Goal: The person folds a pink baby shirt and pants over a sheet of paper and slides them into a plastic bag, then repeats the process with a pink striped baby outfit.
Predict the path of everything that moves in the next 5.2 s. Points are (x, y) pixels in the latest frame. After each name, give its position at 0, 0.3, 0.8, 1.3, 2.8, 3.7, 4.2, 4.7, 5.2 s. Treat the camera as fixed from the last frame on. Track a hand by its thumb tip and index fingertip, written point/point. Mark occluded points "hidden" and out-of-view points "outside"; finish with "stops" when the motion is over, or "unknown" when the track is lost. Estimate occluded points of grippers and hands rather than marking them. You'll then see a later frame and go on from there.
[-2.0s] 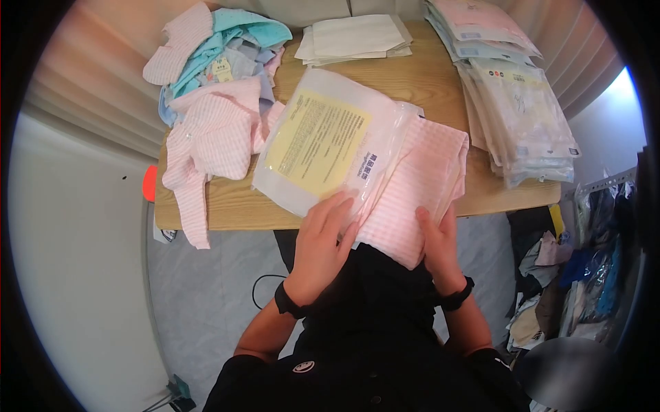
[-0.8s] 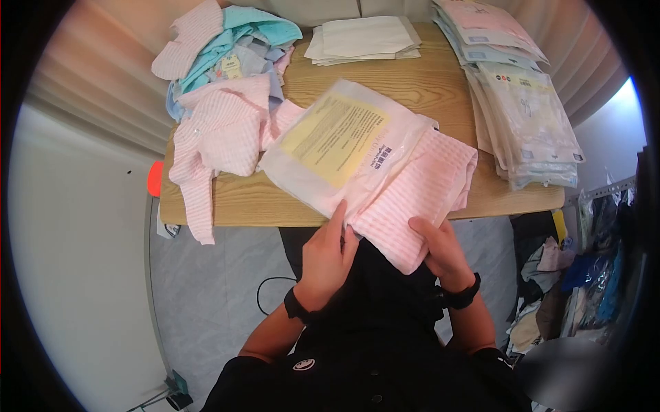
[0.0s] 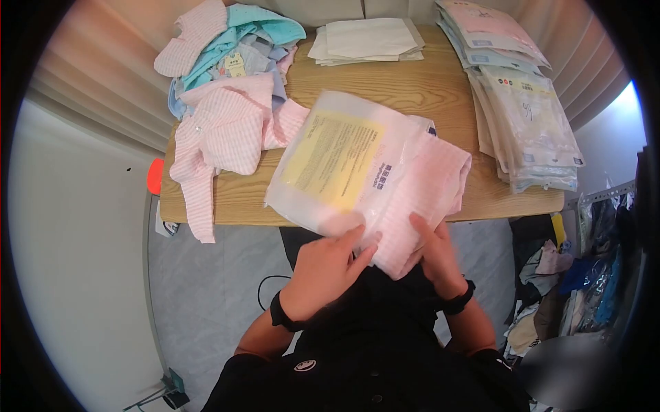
translucent plastic bag with yellow label: (342, 165) (324, 170) (307, 181) (351, 203) (389, 119) stops
folded pink striped baby shirt: (415, 202) (396, 217) (381, 222) (382, 216) hidden hidden hidden hidden hidden
pink striped baby pants: (213, 142) (213, 142) (213, 142) (213, 142) (216, 159) (233, 154) (217, 187) (253, 191) (289, 209)
left hand: (366, 250)/(360, 218) (358, 224)/(359, 194) (351, 213)/(346, 199) (393, 267)/(404, 251) (237, 172)/(245, 172) (208, 216)/(184, 215) (175, 239)/(185, 215) (263, 222)/(244, 191) (254, 208)/(260, 203)
right hand: (412, 216)/(408, 202) (399, 226)/(403, 204) (387, 245)/(387, 223) (376, 254)/(370, 238) (352, 232)/(355, 213) (322, 205)/(319, 174) (276, 154)/(292, 122) (317, 201)/(314, 181) (343, 223)/(344, 207)

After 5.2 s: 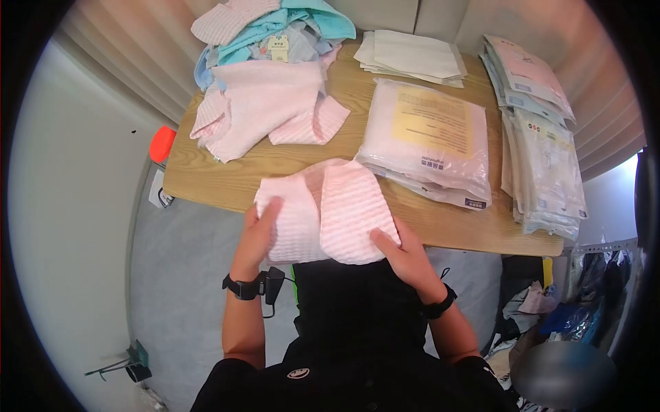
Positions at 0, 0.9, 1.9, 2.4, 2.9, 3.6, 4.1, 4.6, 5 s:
pink striped baby pants: (324, 212) (318, 229) (374, 236) (382, 287) (406, 252) (394, 252) (406, 208) (398, 214) (394, 215)
left hand: (277, 202)/(283, 198) (275, 215)/(270, 210) (363, 267)/(368, 216) (375, 281)/(377, 256) (352, 244)/(352, 227) (367, 244)/(365, 214) (379, 190)/(370, 169) (374, 223)/(378, 167) (378, 201)/(380, 175)
right hand: (372, 235)/(371, 219) (353, 244)/(350, 229) (382, 276)/(372, 248) (401, 264)/(399, 242) (461, 224)/(454, 223) (429, 265)/(425, 238) (435, 222)/(438, 200) (428, 221)/(436, 203) (427, 221)/(432, 211)

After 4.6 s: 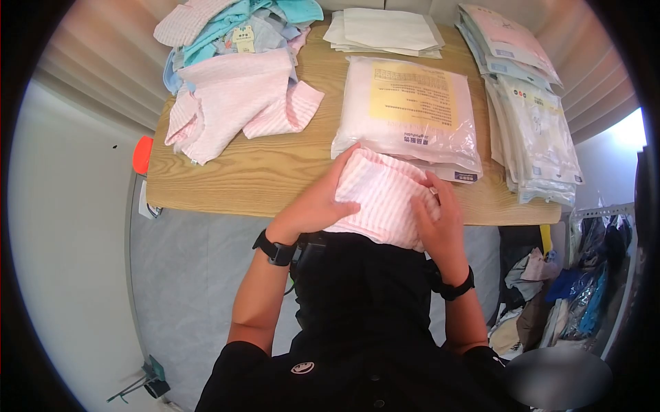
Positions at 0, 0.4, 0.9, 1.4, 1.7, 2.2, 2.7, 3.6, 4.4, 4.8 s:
translucent plastic bag with yellow label: (408, 113) (408, 113) (408, 113) (408, 113) (408, 113) (408, 113) (416, 111) (409, 113) (403, 130) (410, 149)
pink striped baby pants: (384, 198) (380, 198) (386, 200) (390, 200) (389, 220) (413, 228) (438, 224) (435, 207) (456, 218) (448, 230)
left hand: (361, 208)/(358, 148) (363, 184)/(361, 157) (370, 211)/(362, 162) (363, 193)/(344, 159) (366, 206)/(348, 184) (384, 195)/(382, 161) (394, 158)/(402, 125) (412, 119)/(412, 109) (403, 183)/(422, 174) (412, 206)/(429, 204)
right hand: (418, 200)/(424, 180) (417, 200)/(421, 189) (430, 202)/(434, 191) (430, 200)/(435, 182) (412, 230)/(420, 199) (441, 240)/(422, 198) (469, 237)/(453, 198) (461, 210)/(442, 187) (494, 219)/(465, 191) (487, 217)/(458, 195)

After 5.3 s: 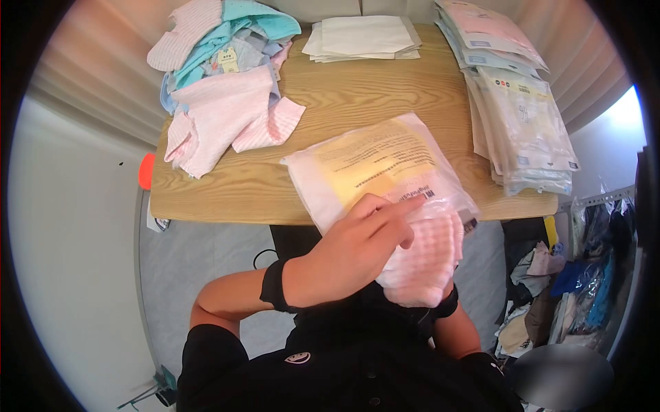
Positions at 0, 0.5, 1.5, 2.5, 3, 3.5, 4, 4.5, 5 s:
translucent plastic bag with yellow label: (377, 179) (374, 166) (364, 173) (382, 184) (389, 179) (391, 168) (392, 163) (394, 165) (397, 162)
pink striped baby pants: (421, 252) (442, 223) (436, 225) (437, 219) (421, 219) (418, 214) (425, 203) (423, 208) (416, 198)
left hand: (389, 238)/(396, 240) (389, 225)/(409, 205) (404, 240)/(426, 204) (406, 287)/(420, 282) (410, 249)/(398, 201) (407, 217)/(395, 200) (408, 198)/(400, 190) (429, 216)/(424, 196) (400, 183)/(399, 176)
right hand: (445, 238)/(419, 210) (389, 229)/(416, 191) (383, 184)/(398, 160) (427, 178)/(419, 160) (427, 182)/(416, 165) (425, 162)/(410, 147) (433, 184)/(420, 167) (423, 234)/(444, 198) (439, 218)/(457, 183)

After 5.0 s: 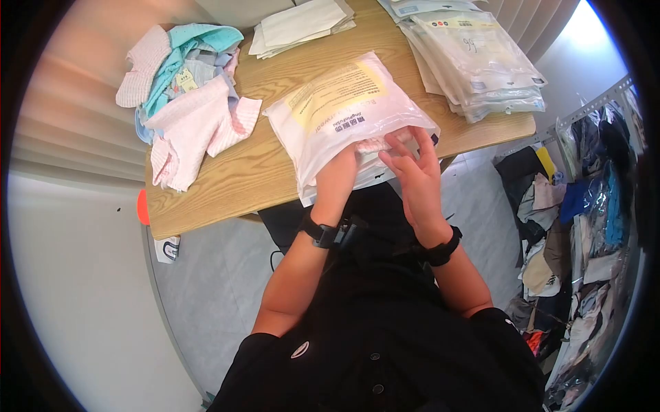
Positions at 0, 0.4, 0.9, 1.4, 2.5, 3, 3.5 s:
translucent plastic bag with yellow label: (346, 117) (346, 116) (345, 113) (340, 111) (320, 113) (312, 114) (307, 115)
left hand: (352, 135)/(353, 130) (364, 136)/(361, 129) (356, 131)/(359, 128) (350, 148)/(344, 132) (326, 149)/(330, 138) (306, 147)/(304, 135) (302, 157)/(302, 144)
right hand: (395, 154)/(407, 119) (388, 128)/(388, 115) (369, 147)/(370, 134) (347, 139)/(347, 122) (293, 133)/(293, 117) (298, 134)/(296, 117) (294, 128)/(289, 112)

